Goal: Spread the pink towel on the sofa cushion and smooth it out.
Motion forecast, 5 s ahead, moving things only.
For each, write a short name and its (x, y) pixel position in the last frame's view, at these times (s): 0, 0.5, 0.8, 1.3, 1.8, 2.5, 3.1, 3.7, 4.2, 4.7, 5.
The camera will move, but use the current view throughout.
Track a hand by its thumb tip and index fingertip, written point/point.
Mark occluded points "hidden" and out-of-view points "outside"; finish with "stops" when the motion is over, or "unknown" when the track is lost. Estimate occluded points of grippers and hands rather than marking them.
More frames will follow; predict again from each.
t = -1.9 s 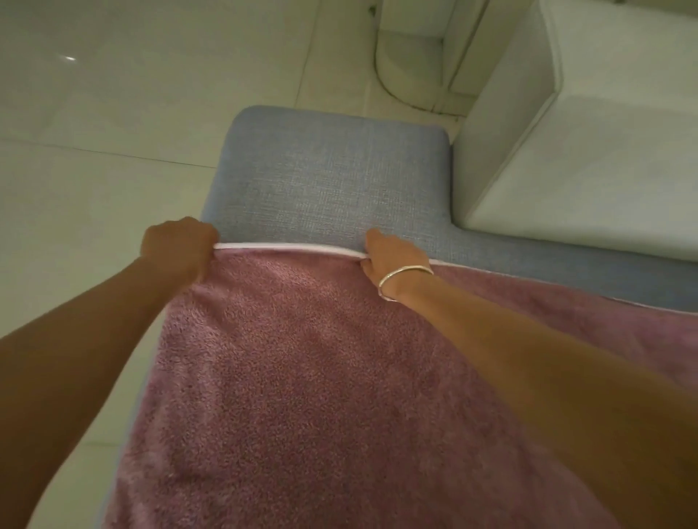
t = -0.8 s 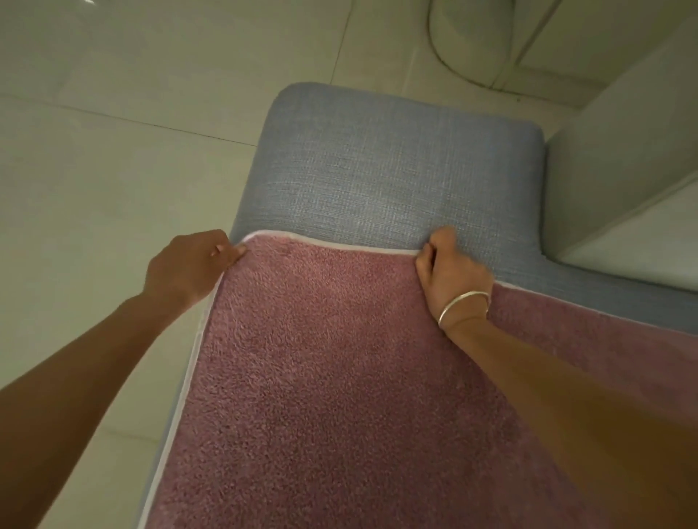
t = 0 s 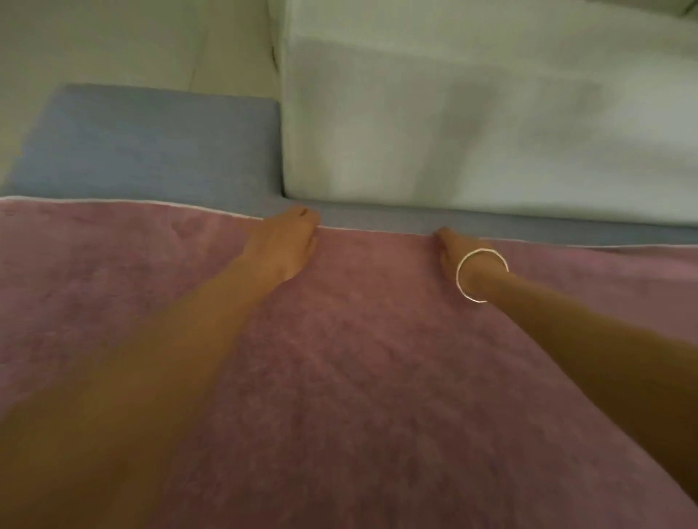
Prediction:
pink towel: (360, 376) (434, 384) (440, 369) (493, 359) (529, 344) (544, 348) (485, 362) (266, 383) (201, 374) (177, 352) (185, 352)
left hand: (315, 231)/(312, 223) (371, 200)/(365, 193) (360, 196)/(364, 186) (466, 221)/(458, 216) (515, 229)/(509, 221) (547, 256)/(517, 242) (491, 254)/(483, 222) (156, 245)/(145, 208) (59, 205)/(55, 188) (1, 167)/(5, 162) (31, 187)/(34, 180)
right hand: (443, 246)/(437, 234) (504, 224)/(495, 208) (478, 227)/(473, 215) (569, 222)/(556, 218) (625, 236)/(612, 234) (600, 254)/(620, 235) (603, 257)/(610, 242) (231, 232)/(241, 205) (202, 201)/(210, 197) (190, 178)/(194, 171) (196, 189)/(208, 182)

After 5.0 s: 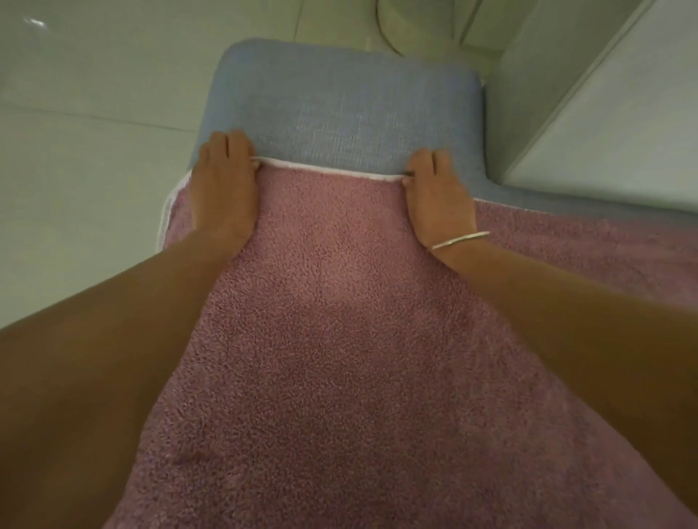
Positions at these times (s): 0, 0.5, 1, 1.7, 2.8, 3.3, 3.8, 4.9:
pink towel: (393, 354) (396, 421) outside outside outside outside outside outside
left hand: (245, 157)/(241, 149) (220, 245)/(188, 209) outside/(102, 492) outside outside outside outside outside
right hand: (414, 170)/(417, 162) (375, 263)/(391, 216) outside/(318, 519) outside outside outside outside outside

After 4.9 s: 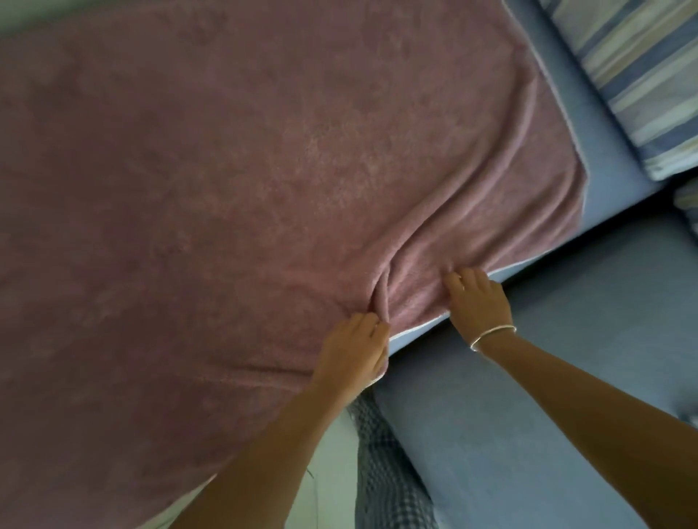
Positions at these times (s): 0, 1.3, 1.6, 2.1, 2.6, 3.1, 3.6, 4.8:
pink towel: (251, 218) (348, 182) (345, 174) (354, 170) (346, 176) (308, 208) (239, 252) (45, 381)
left hand: (376, 349)/(376, 344) (478, 294)/(473, 280) (464, 302)/(467, 280) (456, 312)/(475, 279) (409, 345)/(434, 307) (323, 398)/(323, 374) (259, 431)/(257, 400) outside
right hand: (466, 320)/(453, 282) (581, 223)/(591, 204) (590, 206)/(599, 208) (611, 209)/(622, 203) (512, 264)/(504, 260) (380, 362)/(377, 369) (342, 369)/(340, 364) (178, 517)/(187, 502)

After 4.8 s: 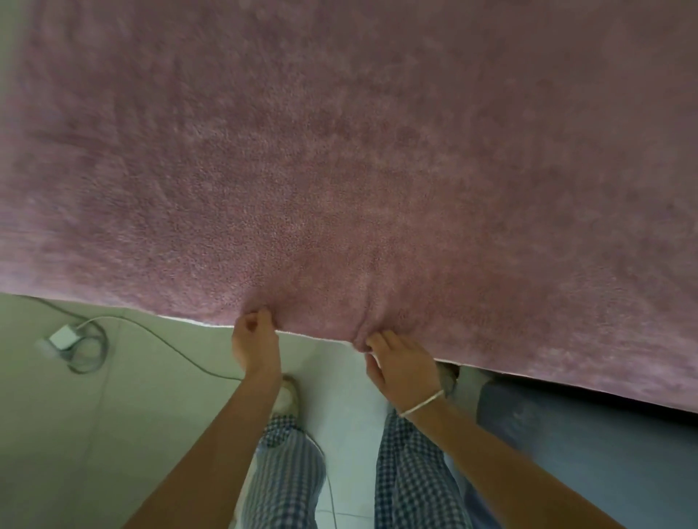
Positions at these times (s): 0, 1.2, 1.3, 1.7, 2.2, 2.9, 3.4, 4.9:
pink towel: (360, 180) (348, 163) (340, 159) (323, 148) (313, 134) (315, 124) (320, 133) (318, 129)
left hand: (265, 306)/(271, 316) (105, 281)/(127, 274) (73, 283)/(90, 277) (3, 280)/(22, 273) outside outside outside outside
right hand: (365, 354)/(369, 350) (240, 381)/(238, 345) (235, 361)/(233, 342) (197, 319)/(213, 310) (131, 291)/(146, 299) (142, 245)/(148, 228) (60, 150)/(81, 155) outside

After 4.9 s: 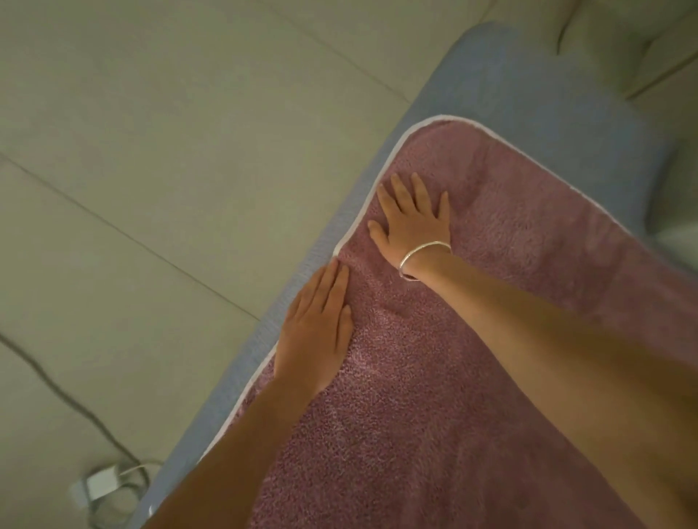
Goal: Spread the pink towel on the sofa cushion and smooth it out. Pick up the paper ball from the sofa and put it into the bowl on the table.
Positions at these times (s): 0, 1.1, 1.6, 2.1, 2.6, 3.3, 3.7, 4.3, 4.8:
pink towel: (480, 365) (526, 460) outside stops
left hand: (350, 306)/(346, 257) (334, 291)/(313, 260) (435, 406)/(419, 366) outside unknown
right hand: (371, 217)/(380, 179) (379, 349)/(409, 298) (568, 528)/(574, 471) outside unknown

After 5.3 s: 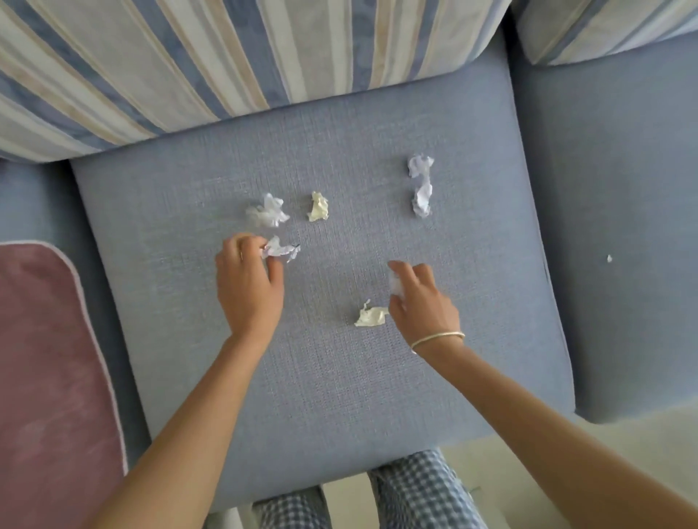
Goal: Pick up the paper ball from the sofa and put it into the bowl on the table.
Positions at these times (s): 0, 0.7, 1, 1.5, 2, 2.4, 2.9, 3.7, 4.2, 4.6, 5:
white paper ball: (280, 250) (340, 185) (347, 183) hidden hidden hidden hidden hidden hidden hidden hidden
white paper ball: (268, 210) (274, 134) (274, 134) (280, 139) (281, 202) hidden hidden hidden hidden hidden hidden
off-white crumpled paper: (273, 254) (273, 254) (273, 254) (273, 254) (273, 254) (283, 259) (241, 262) hidden hidden hidden outside
small yellowish paper ball: (318, 206) (333, 217) hidden hidden hidden hidden hidden hidden hidden hidden hidden
long twisted white paper: (421, 185) (421, 185) (421, 185) (421, 185) (402, 166) (411, 170) (465, 227) hidden hidden outside outside
pale yellow paper ball: (371, 315) (364, 298) (365, 298) hidden hidden hidden hidden hidden hidden hidden hidden
white paper ball: (397, 284) (366, 297) (366, 298) (450, 187) (414, 158) (446, 173) (495, 197) hidden hidden outside outside
left hand: (267, 256)/(261, 245) (351, 216)/(330, 173) (352, 208)/(349, 191) (272, 143)/(278, 121) (288, 193)/(288, 182) (305, 247)/(290, 244) (254, 253)/(246, 265) unknown
right hand: (398, 289)/(391, 259) (359, 326)/(360, 304) (360, 317)/(358, 311) (441, 178)/(436, 174) (379, 174)/(394, 163) (401, 156)/(411, 154) (474, 185)/(478, 193) unknown

